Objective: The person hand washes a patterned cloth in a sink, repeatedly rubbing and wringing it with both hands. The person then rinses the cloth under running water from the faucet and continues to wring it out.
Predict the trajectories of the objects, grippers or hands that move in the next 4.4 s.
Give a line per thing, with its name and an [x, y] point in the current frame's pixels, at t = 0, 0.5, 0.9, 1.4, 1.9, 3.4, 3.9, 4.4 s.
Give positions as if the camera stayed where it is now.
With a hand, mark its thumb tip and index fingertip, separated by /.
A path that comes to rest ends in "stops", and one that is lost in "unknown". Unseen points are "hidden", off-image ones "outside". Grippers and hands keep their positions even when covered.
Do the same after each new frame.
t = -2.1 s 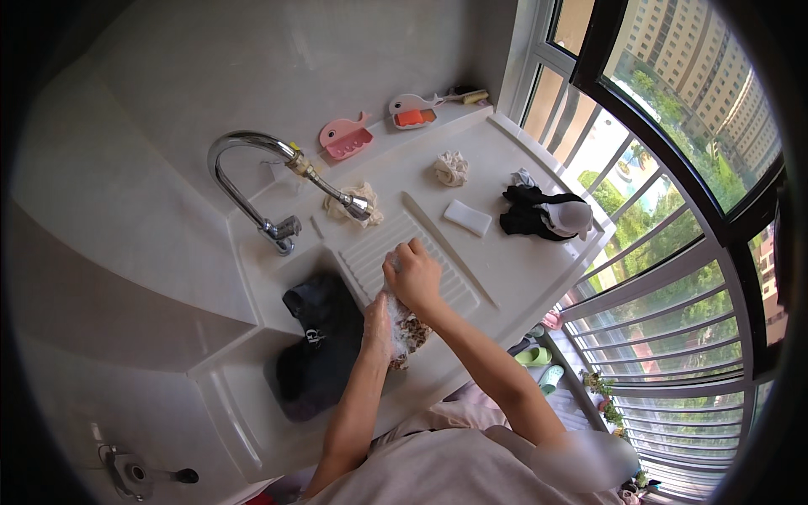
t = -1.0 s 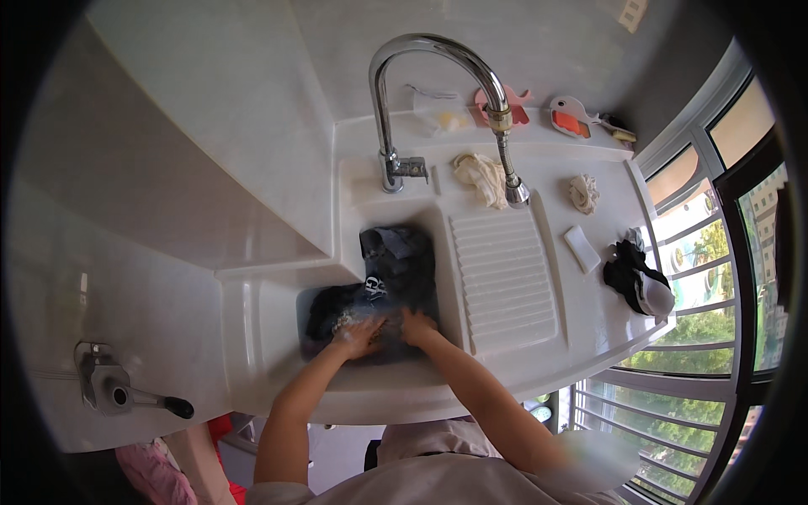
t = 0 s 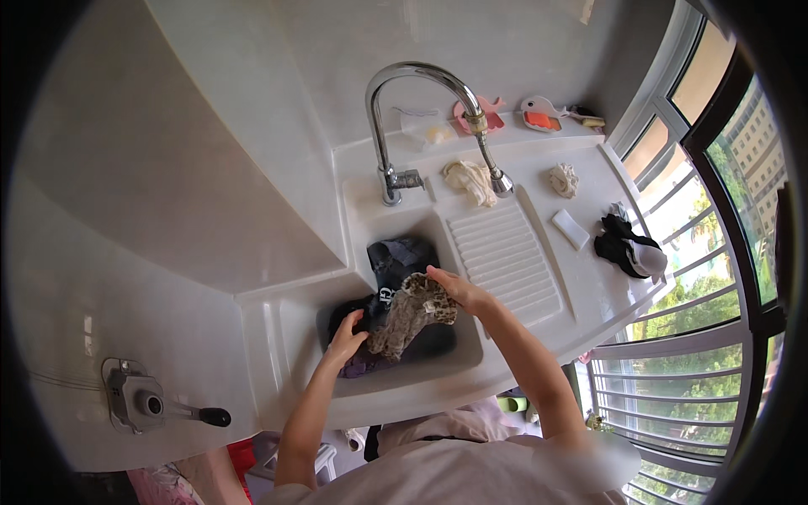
leopard-patterned cloth: [409, 313] [406, 333] [402, 340] [404, 350] [405, 334] [397, 342] [410, 354] [397, 349]
left hand: [368, 332]/[364, 312] [400, 336]/[406, 315] [393, 326]/[378, 318] [392, 326]/[387, 320] [381, 308]/[395, 313] [382, 311]/[392, 313] [395, 357]/[392, 336] [389, 333]/[392, 315]
right hand: [426, 271]/[418, 281] [423, 342]/[419, 316] [413, 316]/[416, 307] [412, 324]/[412, 318] [361, 331]/[368, 328] [402, 302]/[410, 304] [418, 329]/[404, 313] [380, 331]/[384, 320]

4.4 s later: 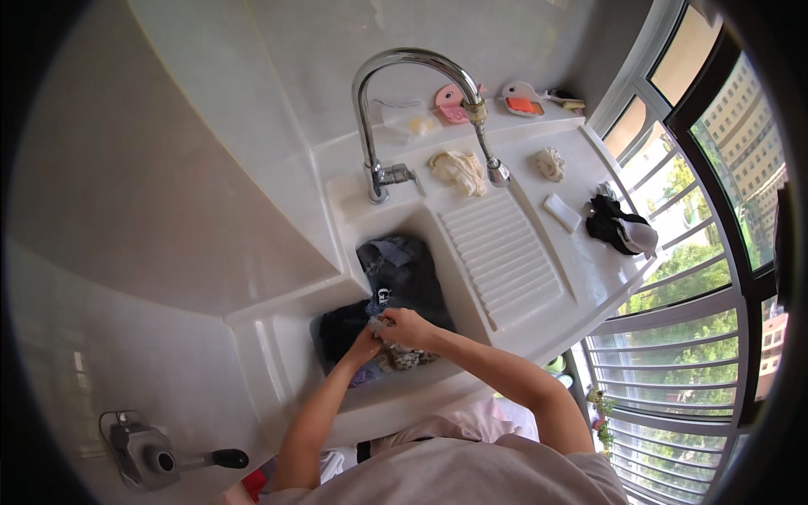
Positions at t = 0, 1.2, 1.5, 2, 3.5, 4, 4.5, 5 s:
leopard-patterned cloth: [399, 352] [388, 325] [403, 336] [408, 355] [394, 343] [391, 349] [403, 329] [399, 342]
left hand: [388, 336]/[388, 317] [365, 298]/[389, 299] [381, 307]/[399, 310] [396, 325]/[391, 320] [392, 339]/[393, 319] [390, 322]/[387, 304] [375, 332]/[369, 315] [389, 328]/[390, 324]
right hand: [380, 336]/[382, 323] [363, 345]/[367, 333] [398, 294]/[412, 292] [410, 324]/[403, 315] [410, 324]/[403, 309] [364, 321]/[349, 309] [428, 308]/[428, 299] [417, 324]/[413, 313]

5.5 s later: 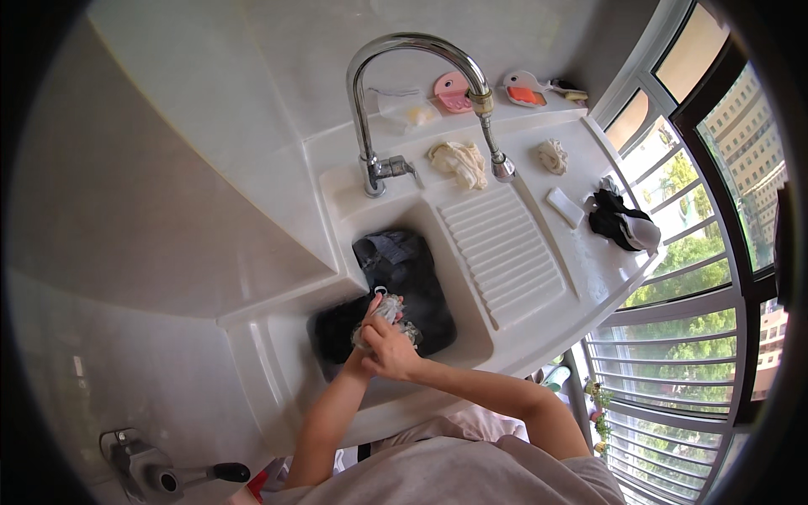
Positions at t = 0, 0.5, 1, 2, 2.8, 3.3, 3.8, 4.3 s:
leopard-patterned cloth: [391, 323] [396, 331] [393, 330] [403, 337] [386, 323] [406, 336] [400, 348] [394, 336]
left hand: [375, 305]/[390, 299] [384, 311]/[380, 303] [374, 302]/[380, 297] [389, 326]/[390, 309] [364, 341]/[355, 330] [385, 315]/[389, 305] [390, 347]/[398, 330] [383, 316]/[372, 315]
right hand: [366, 352]/[368, 336] [403, 311]/[412, 307] [402, 313]/[408, 310] [414, 321]/[416, 315] [422, 338]/[418, 317] [425, 311]/[426, 301] [430, 352]/[432, 343] [409, 322]/[407, 301]

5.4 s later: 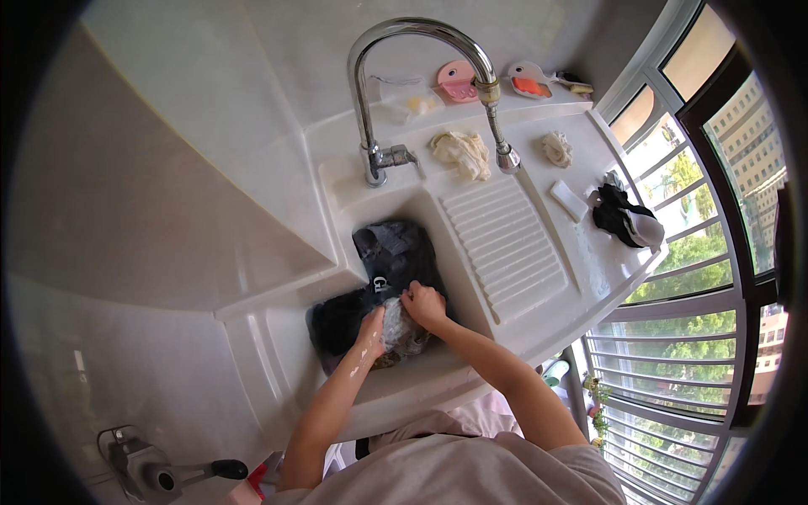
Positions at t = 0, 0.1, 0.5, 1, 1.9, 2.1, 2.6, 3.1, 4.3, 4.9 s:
leopard-patterned cloth: [399, 331] [400, 325] [402, 339] [393, 318] [404, 329] [408, 318] [418, 309] [416, 317] [371, 324] [391, 320]
left hand: [383, 301]/[391, 299] [382, 305]/[380, 296] [396, 320]/[396, 310] [377, 288]/[389, 295] [393, 319]/[399, 301] [398, 321]/[397, 315] [395, 331]/[393, 318] [403, 360]/[402, 353] [394, 325]/[378, 316] [374, 312]/[363, 308]
right hand: [402, 294]/[412, 294] [405, 300]/[414, 293] [411, 313]/[409, 306] [366, 335]/[373, 329] [411, 307]/[408, 293] [408, 294]/[409, 290] [444, 292]/[444, 271] [441, 279]/[435, 282] [401, 317]/[402, 306] [406, 295]/[409, 292]

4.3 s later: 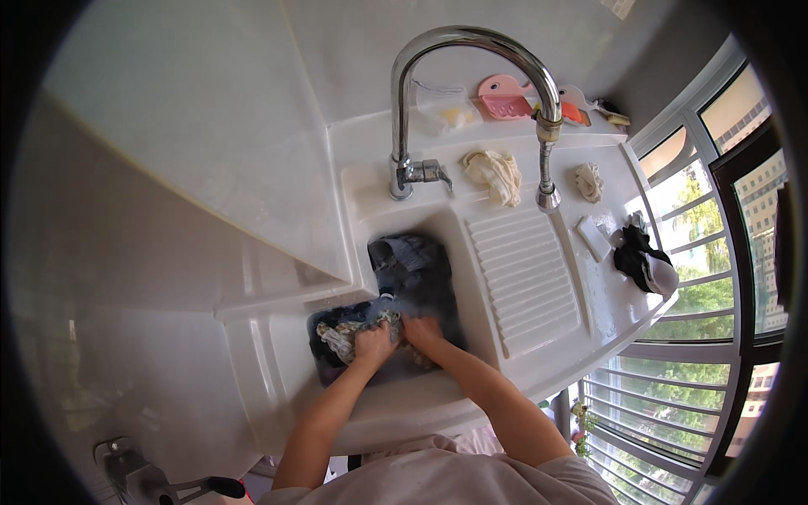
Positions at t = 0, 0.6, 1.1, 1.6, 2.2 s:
leopard-patterned cloth: [374, 332] [395, 333] [433, 390] [404, 336] [403, 340]
left hand: [397, 336]/[382, 325] [379, 324]/[368, 318] [381, 385]/[366, 373] [396, 342]/[388, 309] [386, 336]/[384, 320]
right hand: [405, 329]/[407, 318] [414, 310]/[418, 307] [488, 370]/[487, 350] [409, 323]/[412, 316] [410, 315]/[410, 308]

